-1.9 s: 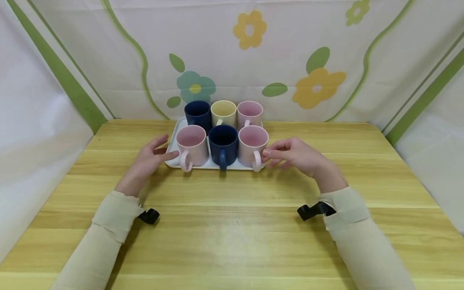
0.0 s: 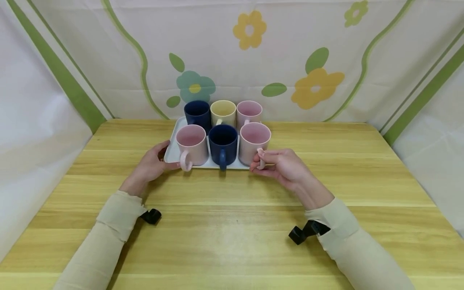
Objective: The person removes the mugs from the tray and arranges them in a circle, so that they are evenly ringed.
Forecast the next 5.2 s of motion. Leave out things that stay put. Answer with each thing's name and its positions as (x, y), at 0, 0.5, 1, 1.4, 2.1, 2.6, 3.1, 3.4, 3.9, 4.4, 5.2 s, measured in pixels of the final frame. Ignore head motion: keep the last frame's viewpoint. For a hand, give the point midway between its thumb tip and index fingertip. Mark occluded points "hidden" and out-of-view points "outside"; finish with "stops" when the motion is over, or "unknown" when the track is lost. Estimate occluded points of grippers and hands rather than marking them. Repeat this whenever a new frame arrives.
pink mug: (254, 143) (262, 141) (266, 138) (275, 132) (298, 124) (307, 123) (308, 122) (307, 122) stops
right hand: (255, 157) (264, 155) (268, 150) (277, 142) (299, 131) (310, 129) (313, 129) (313, 129) (310, 128) (309, 127) (313, 126)

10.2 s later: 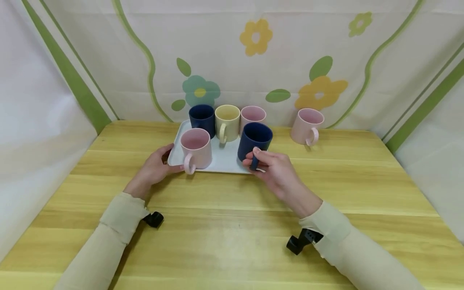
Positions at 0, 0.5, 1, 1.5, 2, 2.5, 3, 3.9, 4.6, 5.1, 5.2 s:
dark blue mug: (254, 143) (274, 138) (285, 138) (288, 139) (286, 136) (286, 133) stops
right hand: (251, 152) (267, 146) (278, 143) (280, 142) (275, 139) (272, 136) (272, 133) (280, 136) (251, 141) (225, 143) (219, 145)

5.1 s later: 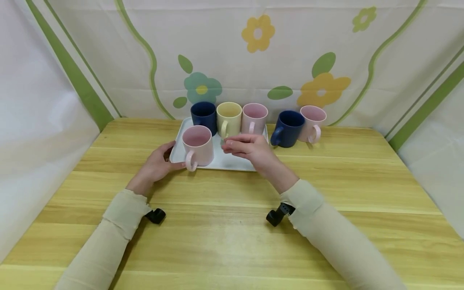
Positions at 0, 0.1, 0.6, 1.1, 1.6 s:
right hand: (226, 141) (221, 143) (198, 154) (189, 161) (187, 162)

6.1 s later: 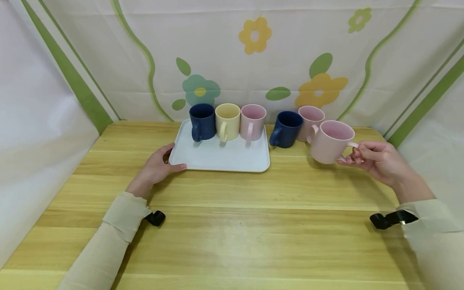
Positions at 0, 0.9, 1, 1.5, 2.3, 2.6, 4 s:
pink mug: (332, 143) (336, 141) (336, 140) (336, 137) (334, 133) stops
right hand: (362, 154) (365, 151) (364, 150) (361, 143) (355, 135) (356, 133) (293, 120)

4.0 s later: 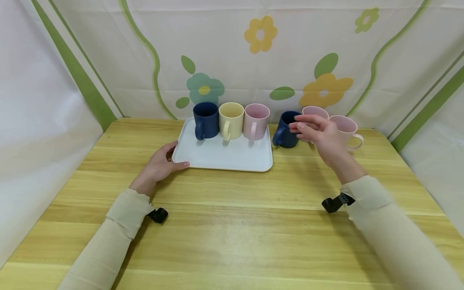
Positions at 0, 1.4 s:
right hand: (297, 120) (251, 130)

